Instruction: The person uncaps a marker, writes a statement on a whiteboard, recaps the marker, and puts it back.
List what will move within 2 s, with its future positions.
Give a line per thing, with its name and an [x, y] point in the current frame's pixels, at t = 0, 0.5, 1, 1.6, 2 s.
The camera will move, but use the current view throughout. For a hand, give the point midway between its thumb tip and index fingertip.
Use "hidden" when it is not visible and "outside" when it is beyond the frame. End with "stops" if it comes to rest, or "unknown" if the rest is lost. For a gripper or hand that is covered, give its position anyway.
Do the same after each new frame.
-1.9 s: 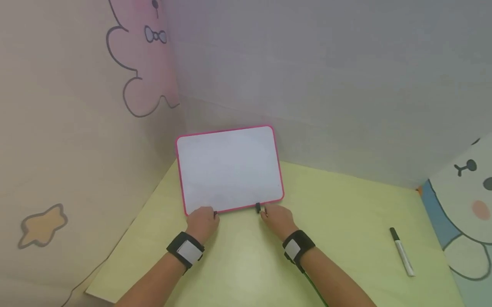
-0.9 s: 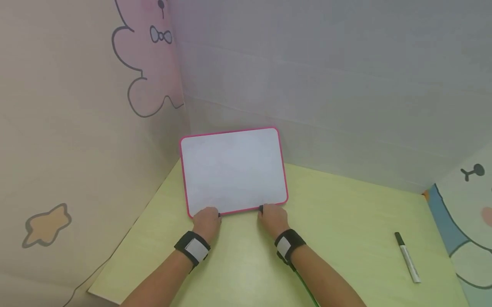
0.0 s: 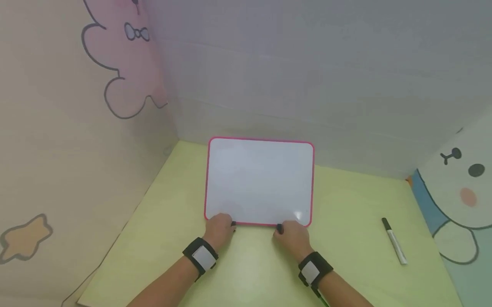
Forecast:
pink-framed whiteboard: [260, 181] [280, 190] [292, 195] stops
left hand: [231, 229] [244, 237] [254, 240] stops
right hand: [282, 235] [296, 249] [306, 256] stops

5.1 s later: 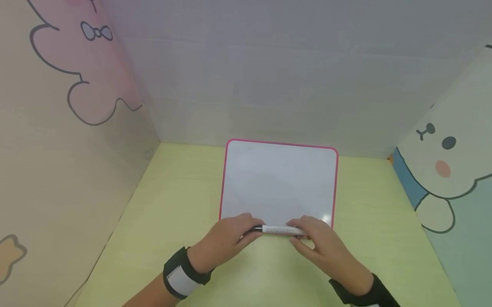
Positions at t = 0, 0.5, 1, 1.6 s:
white marker: [279, 229] [278, 241] [278, 247] hidden
black marker cap: [256, 229] [260, 238] [262, 246] hidden
left hand: [262, 231] [264, 244] [264, 252] unknown
right hand: [287, 234] [280, 244] [279, 250] unknown

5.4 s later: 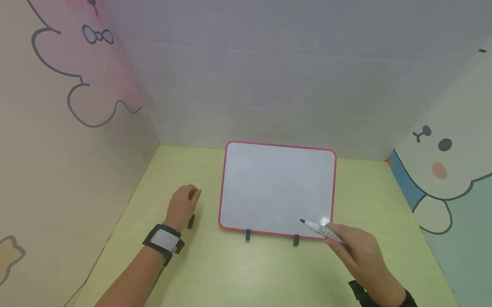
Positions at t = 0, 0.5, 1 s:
left hand: [199, 193] [217, 167] [223, 170]

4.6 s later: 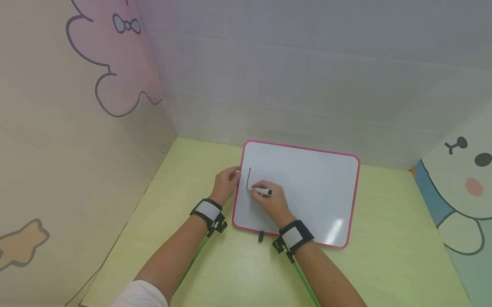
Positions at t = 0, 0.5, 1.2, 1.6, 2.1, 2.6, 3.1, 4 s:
white marker: [261, 191] [261, 192] [260, 191] [266, 184] [268, 185] [272, 184] [272, 179] [270, 189]
right hand: [251, 190] [251, 190] [252, 189] [256, 181] [259, 182] [263, 180] [262, 175] [260, 189]

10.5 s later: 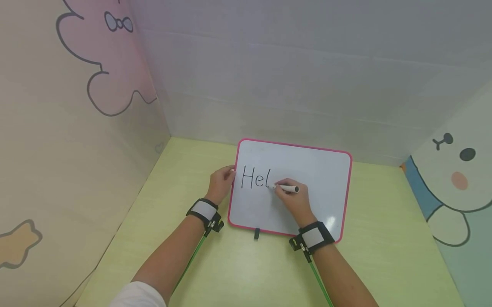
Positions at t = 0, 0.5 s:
white marker: [286, 188] [294, 181]
right hand: [275, 187] [284, 177]

